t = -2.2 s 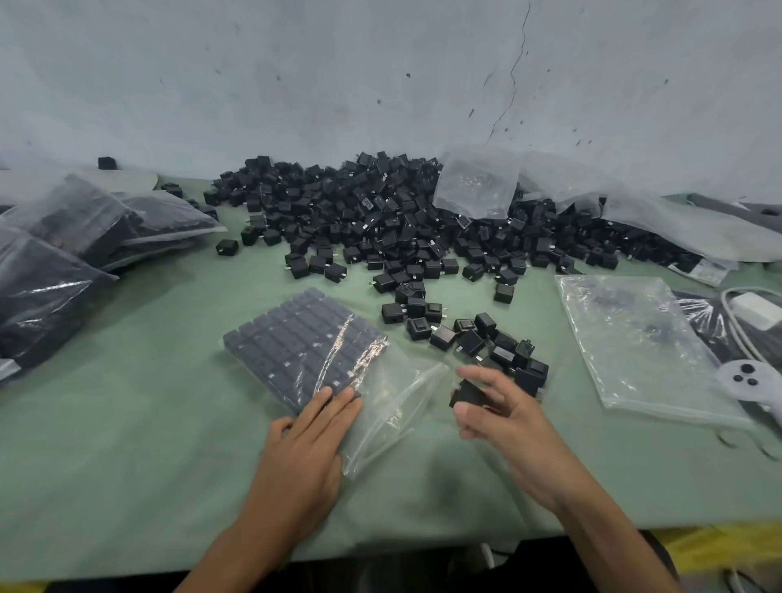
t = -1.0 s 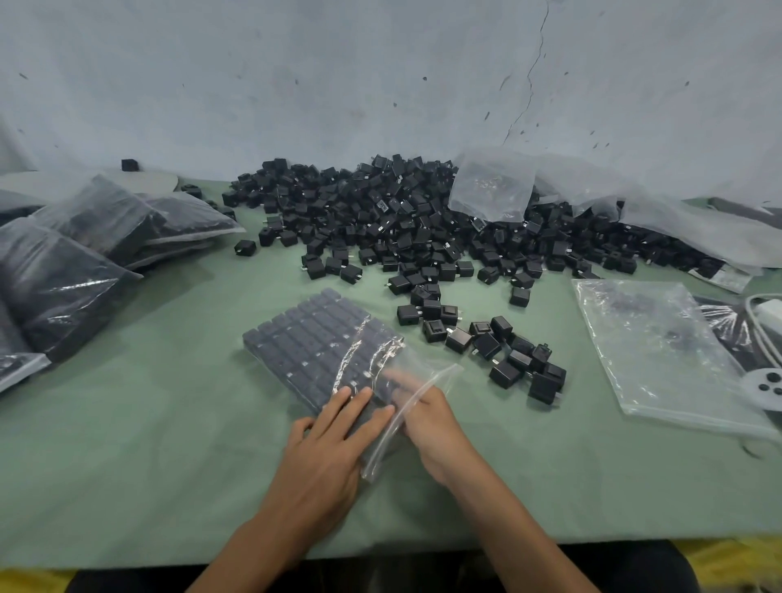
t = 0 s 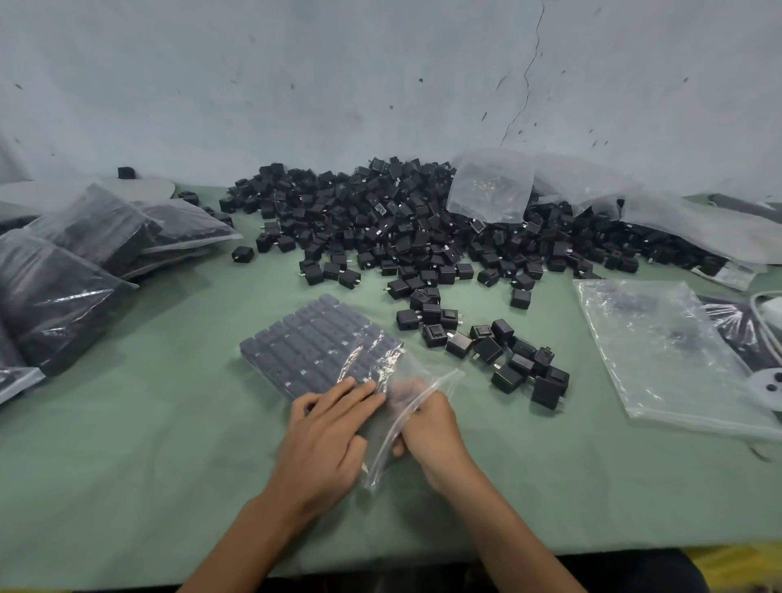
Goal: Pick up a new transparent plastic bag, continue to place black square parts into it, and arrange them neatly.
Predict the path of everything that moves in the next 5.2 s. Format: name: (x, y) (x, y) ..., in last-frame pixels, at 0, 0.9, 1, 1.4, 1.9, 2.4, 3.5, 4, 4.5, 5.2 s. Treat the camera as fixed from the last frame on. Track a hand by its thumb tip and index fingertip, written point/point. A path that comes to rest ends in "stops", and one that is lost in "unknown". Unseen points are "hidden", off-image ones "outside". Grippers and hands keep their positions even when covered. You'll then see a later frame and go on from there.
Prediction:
black cube charger: (506, 378) (505, 371) (505, 370) (426, 427) (391, 397) hidden hidden hidden hidden hidden
black cube charger: (434, 334) (434, 334) (434, 334) (434, 334) (434, 334) (434, 334) (434, 334) (434, 334) (434, 334) (465, 338)
left hand: (352, 436)/(379, 402) (362, 431)/(381, 396) (361, 432)/(381, 397) (363, 431)/(381, 397) (363, 430)/(381, 397) (388, 416)/(389, 394) (380, 389)/(391, 373) (372, 389)/(385, 377) (366, 395)/(379, 384) (374, 382)/(380, 383)
right hand: (401, 414)/(384, 404) (503, 375)/(507, 360) (501, 376)/(507, 360) (422, 433)/(413, 419) (404, 398)/(387, 385) (388, 389)/(377, 374) (399, 387)/(397, 378) (389, 400)/(381, 389) (446, 331)/(435, 328) (446, 340)/(454, 325)

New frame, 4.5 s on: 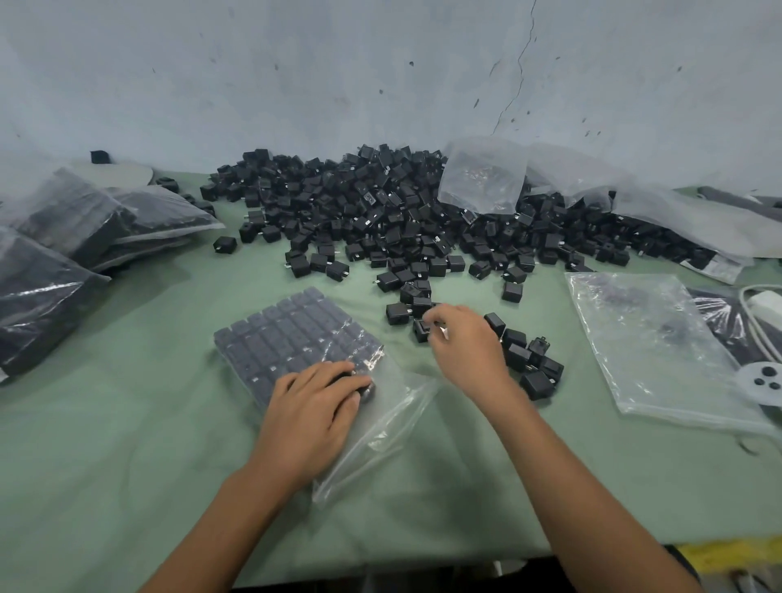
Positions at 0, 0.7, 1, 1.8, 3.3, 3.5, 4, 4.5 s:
black cube charger: (424, 329) (455, 333) (447, 431) (396, 402) hidden hidden hidden hidden
left hand: (353, 393)/(367, 380) (361, 379)/(368, 380) (360, 380)/(369, 379) (359, 382)/(369, 375) (356, 390)/(367, 378) (353, 390)/(365, 377) (363, 385)/(367, 364) (361, 387)/(373, 365)
right hand: (436, 326)/(425, 323) (436, 335)/(444, 319) (435, 448)/(435, 427) (385, 412)/(399, 401) (399, 395)/(397, 378) (393, 396)/(393, 377) (391, 398)/(393, 373) (385, 393)/(392, 372)

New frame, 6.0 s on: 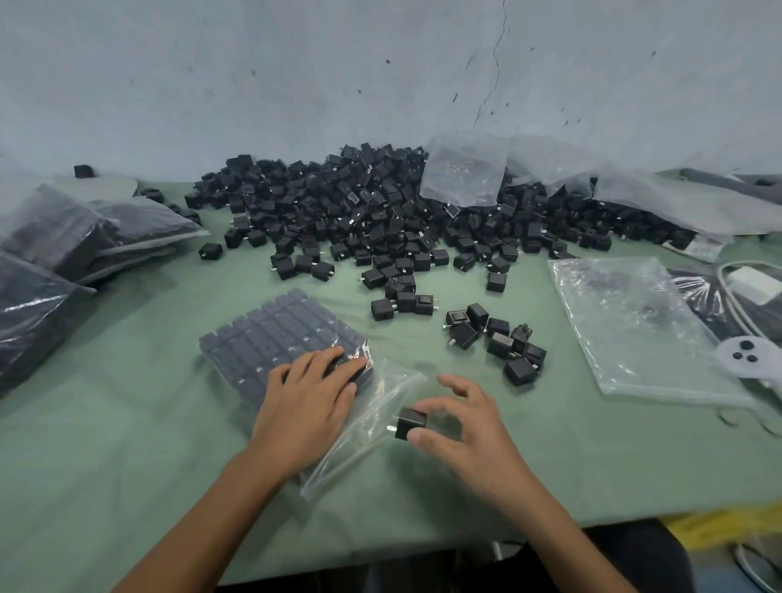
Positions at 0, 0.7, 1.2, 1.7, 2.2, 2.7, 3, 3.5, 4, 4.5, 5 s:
black cube charger: (409, 424) (399, 394) (385, 381) hidden hidden hidden hidden hidden hidden hidden hidden
left hand: (349, 381)/(359, 358) (349, 380)/(359, 356) (349, 380)/(360, 355) (348, 381)/(359, 355) (347, 381)/(357, 354) (348, 381)/(359, 354) (349, 380)/(360, 353) (402, 377)/(403, 371) (402, 380)/(409, 373) (395, 394)/(404, 381) (336, 443)/(316, 382)
right hand: (409, 438)/(411, 413) (380, 395)/(391, 377) (374, 381)/(391, 380) (401, 388)/(406, 396) (398, 385)/(397, 342) (408, 381)/(404, 381) (411, 380)/(408, 380) (411, 381)/(409, 383) (406, 377)/(407, 374) (400, 382)/(400, 376) (416, 396)/(403, 352)

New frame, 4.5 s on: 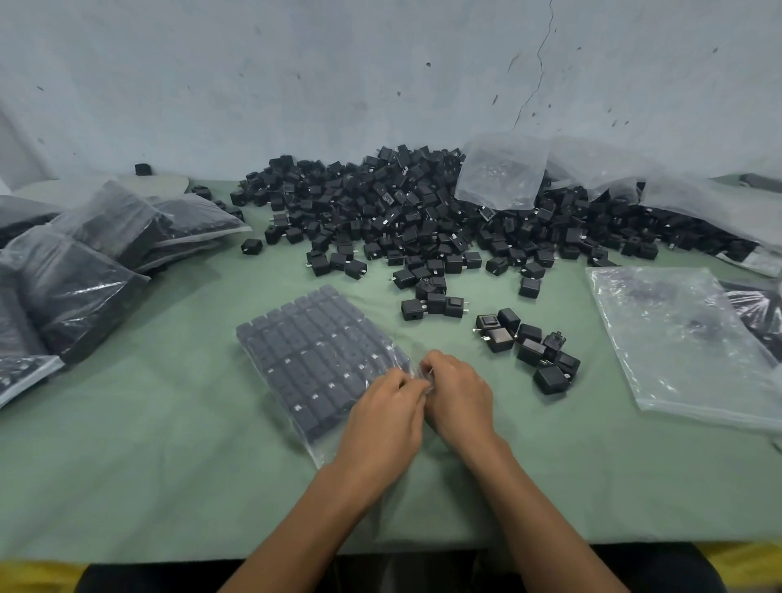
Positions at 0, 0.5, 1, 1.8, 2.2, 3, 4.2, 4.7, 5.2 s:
black cube charger: (499, 340) (499, 340) (494, 342) (406, 429) (374, 423) (341, 439) (330, 446) stops
black cube charger: (550, 379) (550, 379) (550, 379) (550, 379) (550, 379) (550, 379) (550, 379) (550, 379) (543, 395)
left hand: (421, 393)/(430, 382) (361, 437)/(344, 376) (373, 429)/(359, 372) (350, 432)/(338, 442) (348, 431)/(341, 432) (339, 472)/(329, 469) (304, 472)/(325, 425) (308, 471)/(326, 439) (307, 476)/(325, 438)
right hand: (426, 382)/(427, 376) (442, 397)/(431, 353) (486, 342)/(495, 327) (399, 446)/(394, 415) (369, 432)/(362, 424) (351, 448)/(347, 433) (357, 456)/(333, 451) (439, 416)/(420, 403) (531, 403)/(532, 383)

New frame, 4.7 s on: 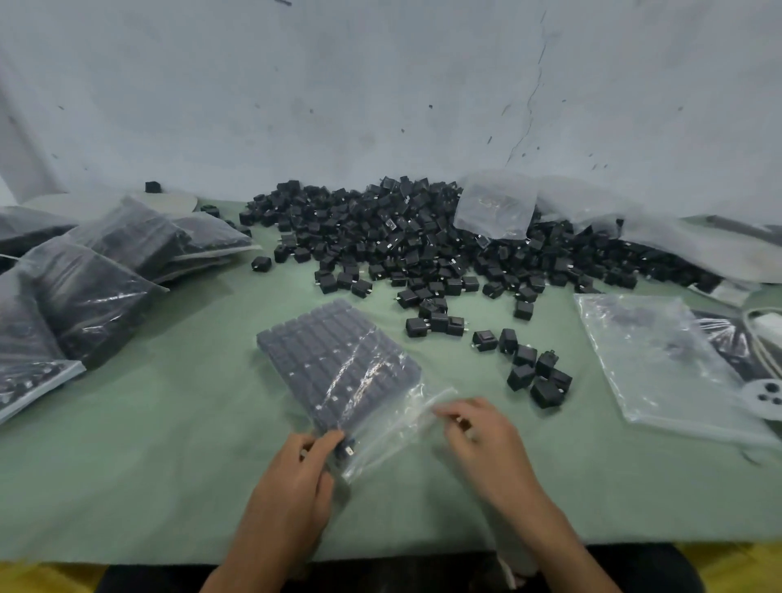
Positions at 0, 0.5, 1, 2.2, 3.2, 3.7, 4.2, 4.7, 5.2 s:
black cube charger: (546, 393) (541, 408) (410, 459) (391, 442) (372, 440) hidden hidden hidden hidden
black cube charger: (520, 377) (520, 377) (520, 377) (520, 377) (520, 377) (520, 377) (517, 380) (512, 387) (493, 404)
left hand: (326, 474)/(341, 445) (324, 479)/(340, 444) (328, 462)/(340, 438) (327, 465)/(339, 439) (319, 464)/(354, 430) stops
right hand: (447, 424)/(430, 412) (530, 415)/(531, 396) (405, 464)/(403, 438) (367, 445)/(365, 427) (381, 445)/(367, 433) (532, 387)/(537, 365) (519, 397)/(514, 367) (507, 392)/(511, 377) (490, 398)/(477, 385)

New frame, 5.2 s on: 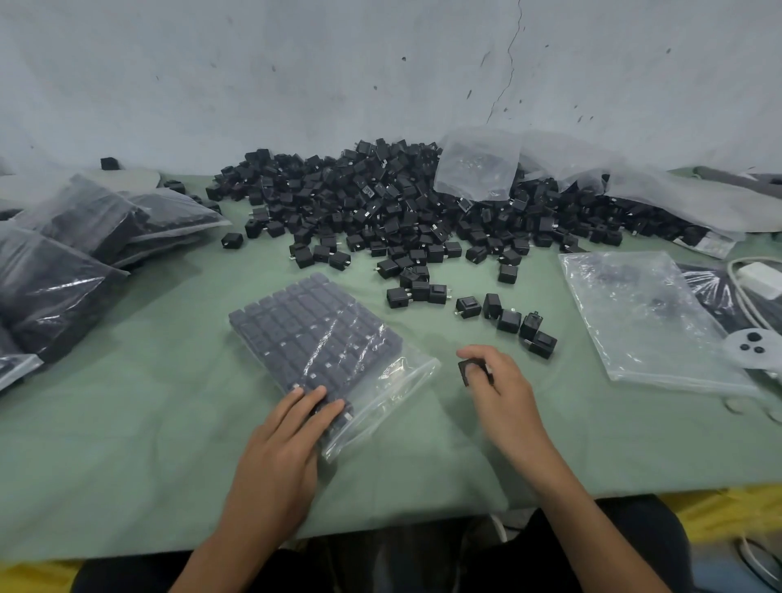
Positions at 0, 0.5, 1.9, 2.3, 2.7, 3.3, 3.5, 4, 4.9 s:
black cube charger: (474, 372) (463, 373) (357, 401) (354, 403) (353, 400) hidden hidden hidden hidden
black cube charger: (542, 345) (542, 345) (542, 345) (542, 345) (542, 345) (542, 345) (539, 343) (500, 353) (431, 391)
left hand: (305, 440)/(334, 407) (303, 440)/(334, 406) (303, 445)/(334, 405) (312, 422)/(331, 390) (335, 406)/(348, 388) (340, 408)/(350, 389) (340, 408)/(350, 390) (341, 410)/(350, 391) (355, 420)/(350, 390)
right hand: (472, 365)/(458, 353) (474, 356)/(436, 362) (366, 402)/(358, 385) (369, 406)/(355, 392) (372, 408)/(354, 395) (481, 358)/(468, 346) (529, 351)/(547, 328) (482, 355)/(496, 327) (421, 388)/(423, 382)

